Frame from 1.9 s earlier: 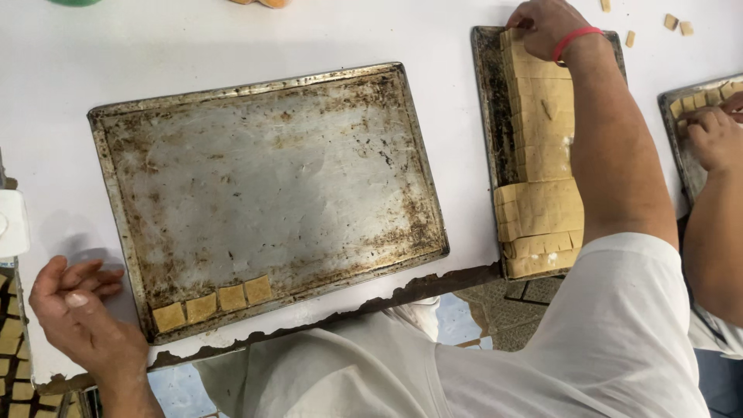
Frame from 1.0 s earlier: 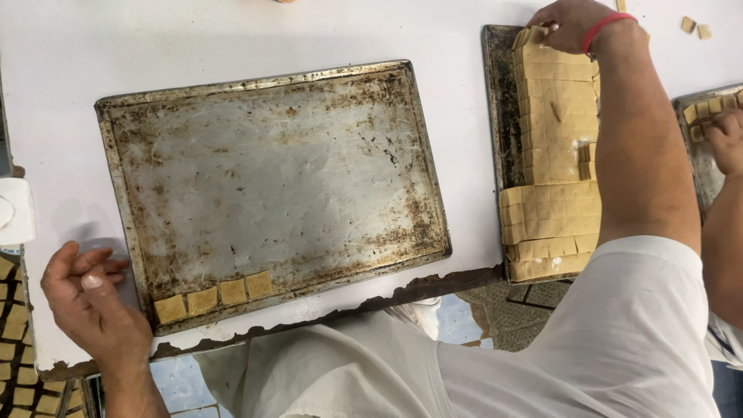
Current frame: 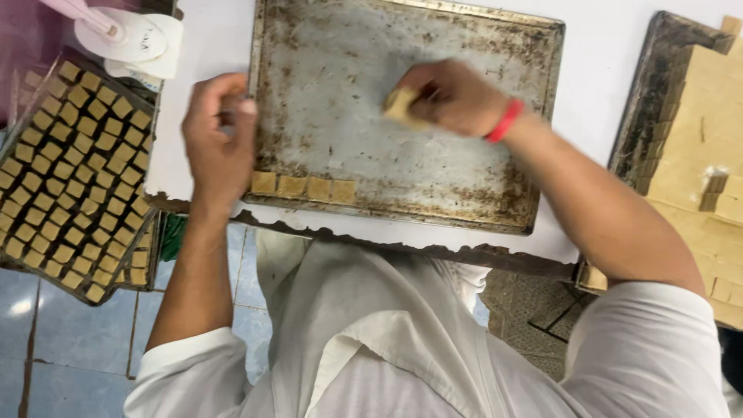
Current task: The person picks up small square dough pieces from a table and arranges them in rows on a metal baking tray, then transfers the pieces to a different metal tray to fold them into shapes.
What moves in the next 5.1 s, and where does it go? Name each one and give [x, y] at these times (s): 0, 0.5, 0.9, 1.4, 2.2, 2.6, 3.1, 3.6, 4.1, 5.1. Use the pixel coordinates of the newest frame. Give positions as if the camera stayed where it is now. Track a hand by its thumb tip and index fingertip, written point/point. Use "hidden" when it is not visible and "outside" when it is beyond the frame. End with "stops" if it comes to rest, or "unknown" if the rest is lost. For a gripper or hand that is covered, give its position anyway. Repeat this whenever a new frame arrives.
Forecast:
stack of dough squares: [404, 107] [368, 131] [371, 142] [363, 139] [363, 139] [363, 139] [363, 139] [363, 139] [367, 147] [370, 151]
left hand: [253, 105]/[248, 84] [359, 147]/[360, 123] [355, 140]/[351, 137] [371, 192]/[367, 180] [154, 255]/[144, 234] [201, 274]/[194, 258] [138, 273]/[159, 237] [334, 169]/[327, 142] [355, 146]/[349, 140] [350, 148]/[347, 144]
right hand: [420, 112]/[405, 106] [388, 149]/[385, 127] [392, 137]/[394, 135] [403, 188]/[401, 184] [223, 302]/[184, 286] [185, 272]/[167, 251] [154, 292]/[125, 245] [380, 158]/[377, 137] [386, 150]/[386, 144] [412, 144]/[411, 146]

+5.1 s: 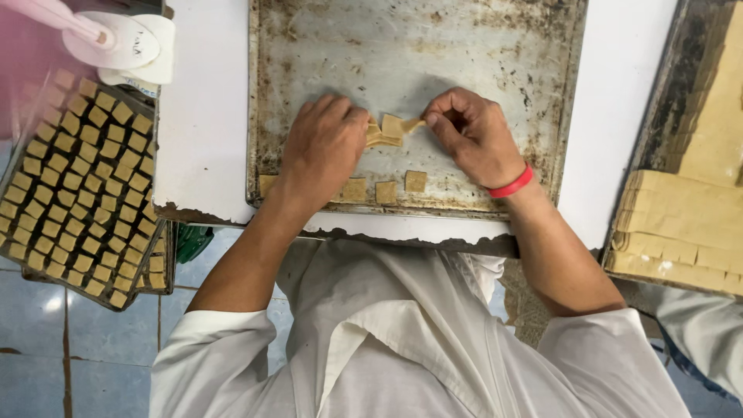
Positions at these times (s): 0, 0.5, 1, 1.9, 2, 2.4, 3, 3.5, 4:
stack of dough squares: [384, 131] [382, 119] [382, 119] [384, 116] [383, 115] [389, 114] [410, 120] stops
dough square: [412, 123] [452, 183] stops
dough square: hidden hidden hidden hidden hidden hidden [359, 102] [494, 178] [501, 177]
dough square: hidden hidden hidden [406, 99] [433, 95] [513, 162] [521, 167] [517, 181] [551, 189]
left hand: [363, 128]/[360, 124] [427, 169]/[425, 162] [412, 193]/[410, 162] [365, 119]/[361, 116] [364, 118]/[359, 115] [363, 117]/[356, 114] [353, 102]/[351, 102] [499, 174]/[497, 173] [483, 177]/[480, 174]
right hand: [430, 121]/[428, 124] [465, 192]/[470, 184] [449, 193]/[458, 161] [419, 103]/[417, 104] [448, 103]/[445, 105] [519, 165]/[518, 163] [524, 171]/[524, 169] [513, 188]/[510, 184] [539, 190]/[541, 179]

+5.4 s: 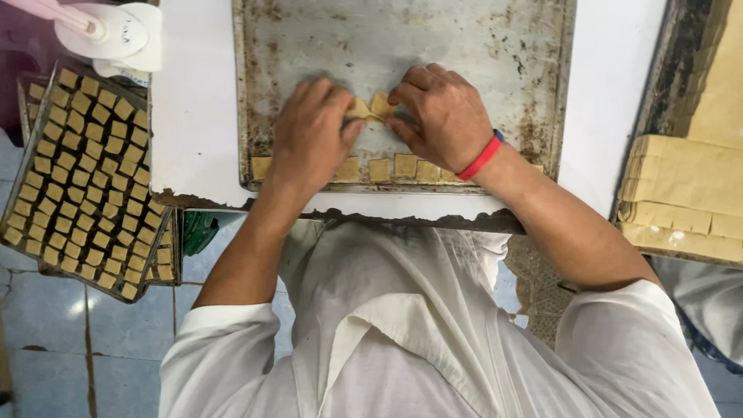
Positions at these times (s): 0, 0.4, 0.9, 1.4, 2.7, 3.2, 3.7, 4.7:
stack of dough squares: [370, 109] [369, 108] [400, 109] [387, 112] hidden hidden hidden hidden
dough square: hidden [335, 94] [284, 135] hidden hidden hidden hidden [285, 140]
left hand: [362, 122]/[349, 105] [324, 99]/[321, 102] [275, 123]/[276, 121] [359, 136]/[353, 111] [329, 149]/[324, 114] [353, 146]/[349, 125] [348, 149]/[345, 118] [260, 103]/[253, 91]
right hand: [396, 125]/[399, 104] [402, 96]/[402, 96] [326, 138]/[326, 132] [402, 127]/[412, 105] [378, 121]/[375, 110] [389, 149]/[392, 126] [388, 155]/[388, 128] outside

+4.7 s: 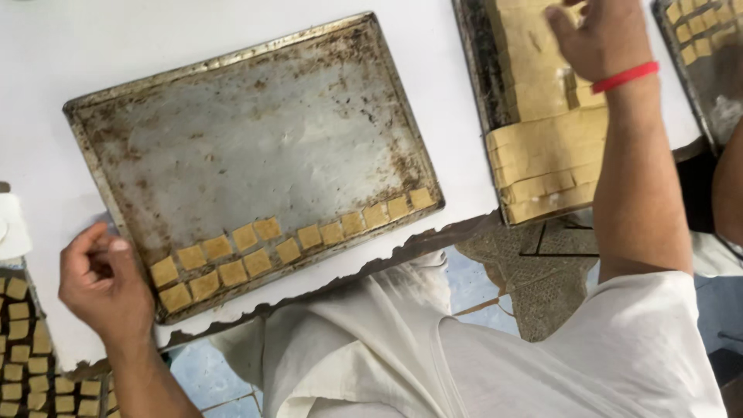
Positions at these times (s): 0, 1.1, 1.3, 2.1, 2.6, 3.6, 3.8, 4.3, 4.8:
stack of dough squares: hidden outside outside [243, 164] [243, 152] [246, 164] stops
left hand: [119, 245]/[108, 236] [121, 242]/[110, 230] [126, 241]/[114, 231] [163, 194]/[151, 177] [236, 171]/[225, 160] [241, 186]/[224, 167] [242, 174]/[231, 165] [235, 167]/[226, 163] [248, 191]/[242, 197]
right hand: [547, 19]/[554, 3] outside outside [245, 171]/[229, 160] [263, 159]/[260, 146] [283, 173]/[275, 159] [266, 171]/[263, 156] [269, 157]/[269, 151] [332, 158]/[331, 160]

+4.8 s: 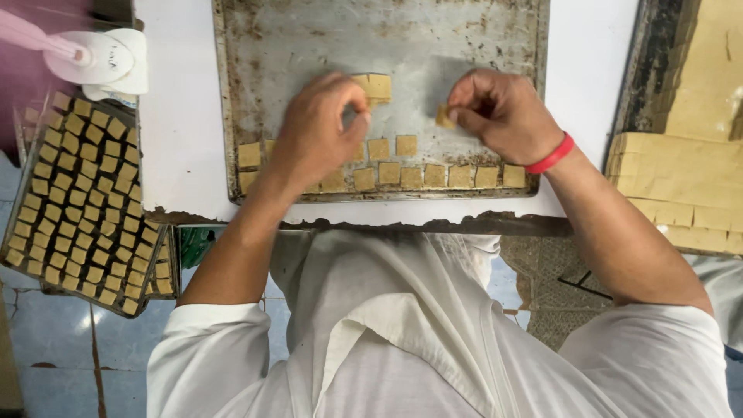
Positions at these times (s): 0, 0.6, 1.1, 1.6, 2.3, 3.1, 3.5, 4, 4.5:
stack of dough squares: [371, 88] [371, 88] [381, 99] [373, 97] [371, 92] [374, 100] [322, 112] stops
dough square: [446, 116] [462, 155] [462, 155] [462, 155] [462, 155] [462, 155] [462, 155] hidden hidden
dough square: hidden hidden hidden [357, 82] [491, 152] [485, 152] [483, 152] hidden hidden
dough square: hidden hidden hidden hidden hidden hidden [343, 82] [276, 103] [275, 113]
dough square: hidden hidden hidden hidden hidden hidden [383, 74] [300, 96] [303, 113]
left hand: [366, 119]/[361, 122] [373, 117]/[371, 99] [369, 101]/[362, 97] [350, 83]/[347, 88] [480, 145]/[478, 143] [363, 114]/[360, 94] [332, 87]/[331, 91] [272, 109]/[266, 102] [278, 125]/[268, 90]
right hand: [456, 116]/[455, 117] [452, 122]/[455, 106] [403, 96]/[404, 96] [401, 99]/[403, 100] [525, 136]/[522, 133] [387, 107]/[390, 91] [404, 73]/[400, 77] [313, 102]/[312, 96] [321, 111]/[321, 80]

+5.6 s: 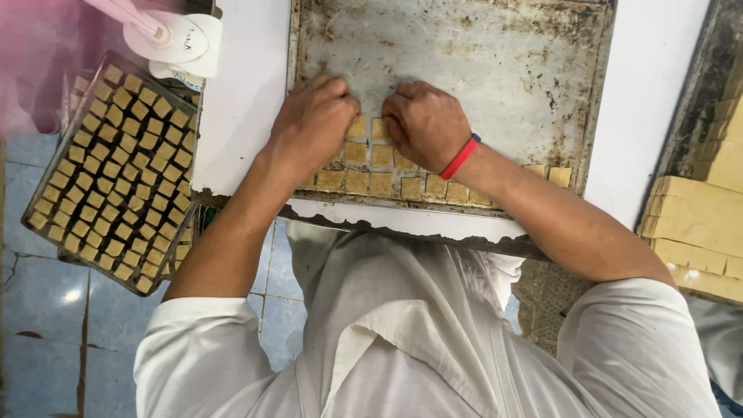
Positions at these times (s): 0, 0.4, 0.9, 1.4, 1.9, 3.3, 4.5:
stack of dough squares: hidden hidden hidden hidden hidden [678, 201] [444, 83]
dough square: hidden hidden [427, 129] [386, 117] [396, 113] [432, 131] [432, 131]
dough square: hidden hidden [399, 129] [358, 112] [394, 122] [394, 122] hidden
left hand: [341, 114]/[350, 116] [385, 108]/[384, 82] [399, 140]/[395, 115] [354, 122]/[352, 93] [356, 118]/[359, 85] [285, 119]/[281, 103] [418, 100]/[416, 79]
right hand: [390, 117]/[390, 115] [427, 111]/[434, 82] [429, 140]/[430, 117] [392, 130]/[394, 102] [379, 126]/[376, 97] [683, 201]/[684, 187] [454, 97]/[459, 72]

